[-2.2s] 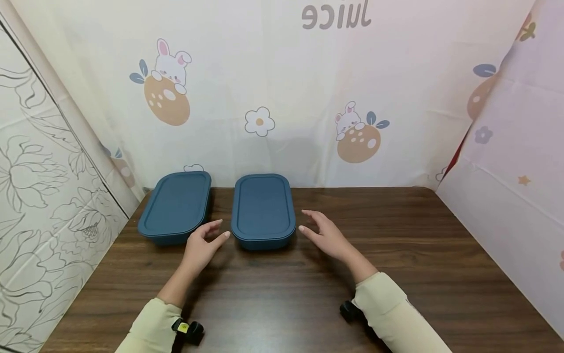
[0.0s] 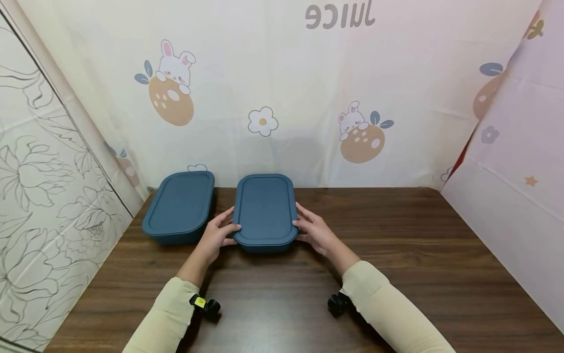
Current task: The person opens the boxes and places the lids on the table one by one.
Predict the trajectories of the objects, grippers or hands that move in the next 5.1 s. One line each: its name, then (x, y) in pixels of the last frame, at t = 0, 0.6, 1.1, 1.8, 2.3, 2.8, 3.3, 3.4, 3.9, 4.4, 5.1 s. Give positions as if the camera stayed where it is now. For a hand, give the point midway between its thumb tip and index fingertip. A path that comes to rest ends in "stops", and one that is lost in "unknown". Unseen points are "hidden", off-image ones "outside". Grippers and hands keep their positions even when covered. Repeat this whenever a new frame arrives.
blue plastic box base: (265, 223) (267, 226) (271, 231) (280, 238) (284, 245) (288, 251) stops
blue plastic box lid: (265, 209) (267, 212) (271, 216) (279, 224) (284, 230) (288, 237) (290, 241) stops
left hand: (245, 217) (246, 220) (249, 223) (256, 233) (262, 241) (265, 247) (267, 252) (267, 252) (266, 252) (265, 255) (260, 261)
right hand: (302, 213) (306, 215) (311, 222) (321, 228) (327, 234) (331, 242) (334, 247) (334, 247) (334, 246) (336, 247) (338, 254)

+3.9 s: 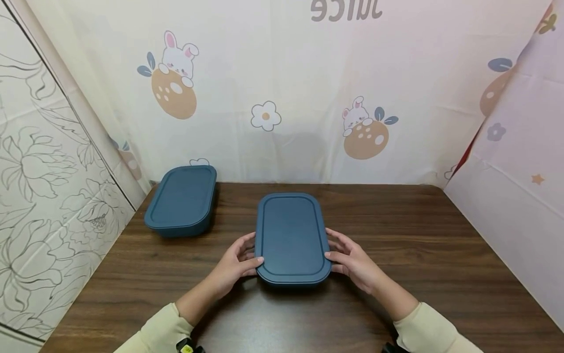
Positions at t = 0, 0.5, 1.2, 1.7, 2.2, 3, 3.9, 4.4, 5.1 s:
left hand: (268, 247) (267, 249) (261, 255) (262, 259) (269, 265) (276, 278) (276, 277) (277, 273) (276, 267)
right hand: (335, 242) (337, 243) (340, 250) (336, 256) (326, 263) (302, 281) (295, 281) (298, 277) (309, 273)

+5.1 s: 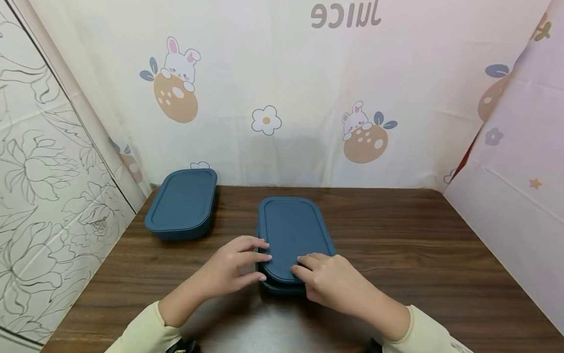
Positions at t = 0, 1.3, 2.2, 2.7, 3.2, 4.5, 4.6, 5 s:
blue plastic box lid: (296, 238) (301, 230) (307, 225) (311, 222) (315, 220) (331, 213) (332, 213) (338, 211)
left hand: (276, 271) (264, 269) (261, 254) (269, 259) stops
right hand: (308, 276) (323, 266) (334, 262) (342, 265) (348, 267) (363, 255) (364, 254) (369, 250)

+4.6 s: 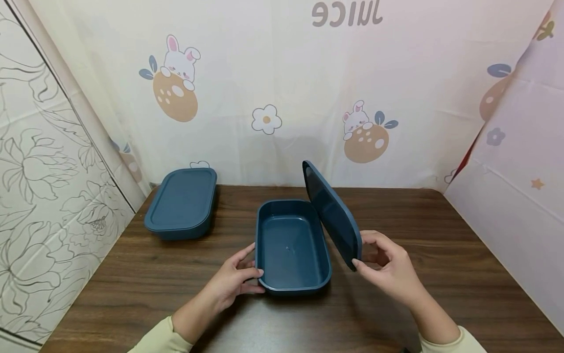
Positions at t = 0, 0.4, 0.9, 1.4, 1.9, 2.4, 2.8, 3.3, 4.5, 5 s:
blue plastic box base: (293, 248) (292, 248) (292, 248) (293, 247) (293, 247) (293, 247) (295, 247) (297, 245) (308, 235) (310, 230)
blue plastic box lid: (332, 213) (339, 211) (344, 210) (350, 211) (355, 213) (360, 216) (364, 216) (369, 216) (378, 210) (381, 208)
left hand: (269, 258) (268, 258) (269, 258) (268, 259) (268, 259) (269, 259) (270, 258) (272, 255) (285, 244) (288, 240)
right hand: (365, 255) (369, 251) (375, 247) (379, 246) (384, 242) (390, 243) (395, 243) (401, 243) (410, 235) (412, 231)

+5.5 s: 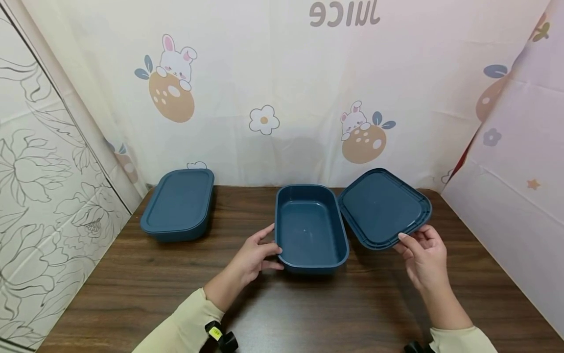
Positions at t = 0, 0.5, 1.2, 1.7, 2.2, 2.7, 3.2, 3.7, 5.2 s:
blue plastic box base: (310, 229) (311, 229) (314, 228) (318, 222) (322, 220) (325, 219) (327, 219) (330, 219) (335, 216)
left hand: (287, 239) (288, 238) (292, 235) (297, 229) (303, 227) (305, 225) (307, 224) (310, 225) (319, 224)
right hand: (415, 230) (419, 229) (419, 226) (419, 224) (420, 224) (416, 223) (417, 221) (417, 229) (431, 245)

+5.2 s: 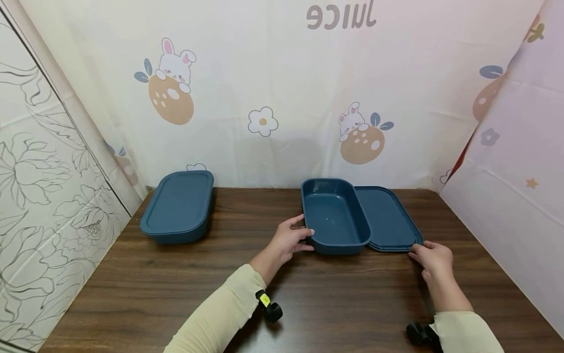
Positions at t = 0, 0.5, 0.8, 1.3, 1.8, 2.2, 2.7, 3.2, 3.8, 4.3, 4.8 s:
left hand: (318, 224) (318, 230) (317, 234) (310, 237) (302, 239) (295, 241) (290, 248) (280, 247) (264, 245) (248, 243) (233, 244)
right hand: (430, 245) (430, 240) (420, 236) (407, 230) (394, 232) (385, 234) (373, 239) (361, 245) (345, 245) (338, 246) (331, 249)

